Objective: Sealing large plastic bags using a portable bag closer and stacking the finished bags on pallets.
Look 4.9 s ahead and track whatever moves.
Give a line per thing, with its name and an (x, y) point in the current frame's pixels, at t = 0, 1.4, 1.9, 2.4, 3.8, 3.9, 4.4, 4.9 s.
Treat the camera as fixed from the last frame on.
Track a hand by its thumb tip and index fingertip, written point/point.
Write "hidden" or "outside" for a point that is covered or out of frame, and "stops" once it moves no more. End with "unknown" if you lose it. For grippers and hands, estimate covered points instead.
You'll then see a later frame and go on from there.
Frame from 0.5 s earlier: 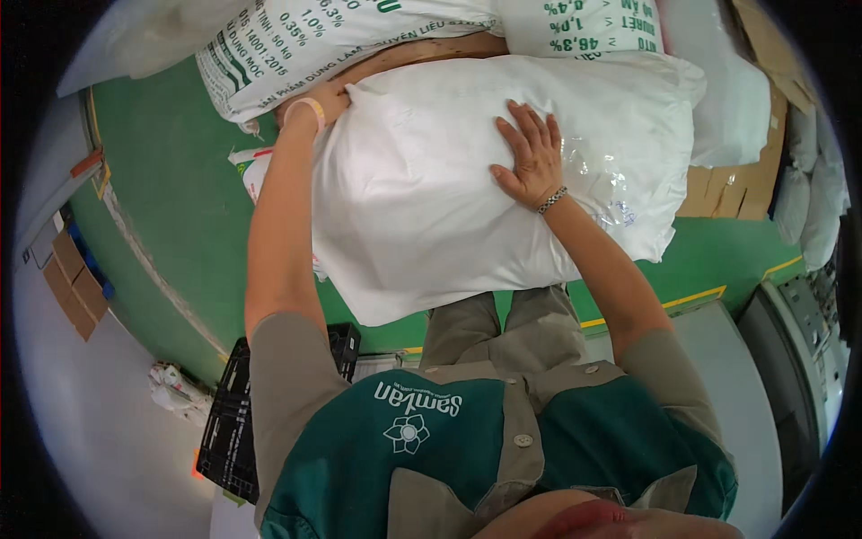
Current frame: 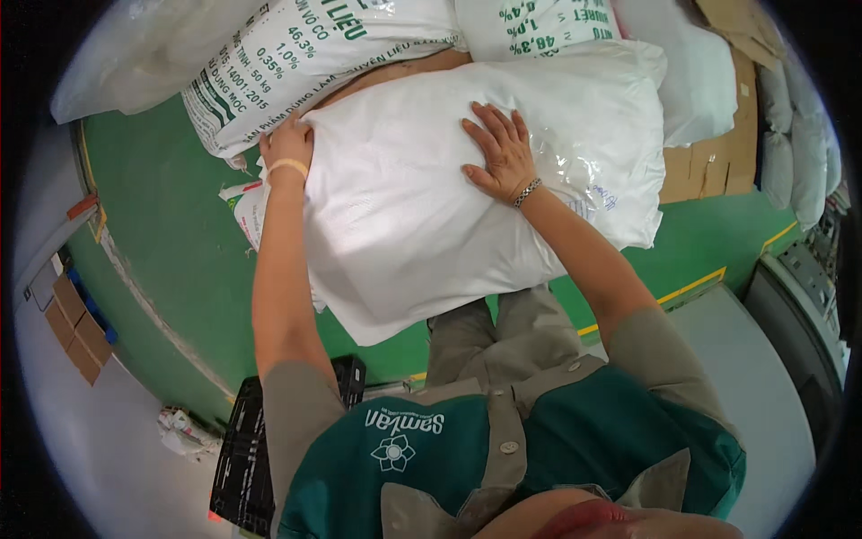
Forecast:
large white sack with taped label: (471, 182) (438, 133) (479, 138) (530, 151) (558, 145) (563, 120) (502, 50) (447, 141)
left hand: (307, 132)/(305, 128) (288, 205)/(277, 206) (368, 274)/(367, 274) (441, 242)/(431, 224) (443, 211)/(457, 212) (444, 219)/(459, 211) (554, 213)/(556, 199) (392, 213)/(339, 203)
right hand: (466, 167)/(466, 124) (600, 183)/(594, 194) (661, 109)/(661, 127) (675, 123)/(662, 117) (647, 176)/(634, 165) (655, 153)/(642, 141) outside (540, 93)/(541, 62)

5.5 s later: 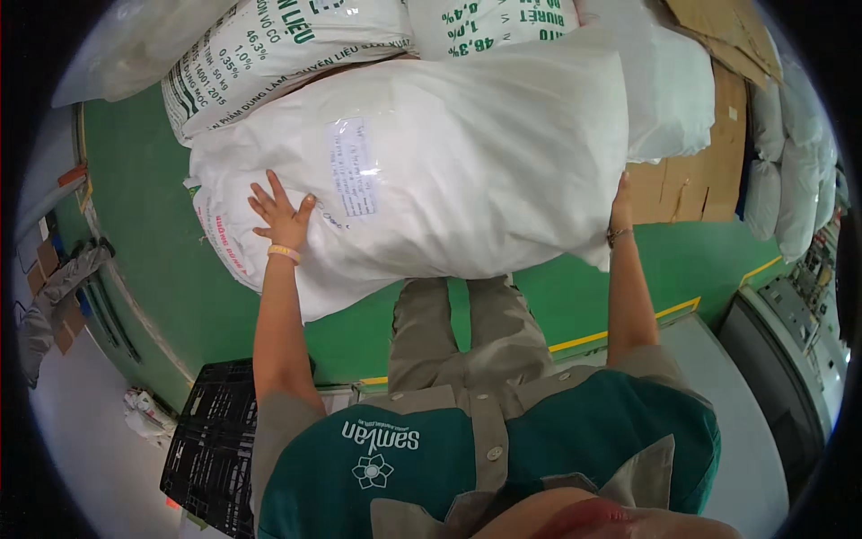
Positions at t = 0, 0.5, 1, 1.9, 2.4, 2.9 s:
large white sack with taped label: (431, 162) (426, 175) (469, 167) outside hidden hidden
left hand: (314, 194)/(269, 172) (327, 180)/(281, 161) (398, 184)/(350, 160) (465, 273)/(456, 276) (436, 229)/(431, 230) (440, 222)/(438, 222)
right hand: (626, 172)/(615, 165) (548, 93)/(568, 68) (598, 112)/(614, 90) (470, 68)/(471, 64) (421, 12)/(425, 10) (300, 103)/(300, 98)

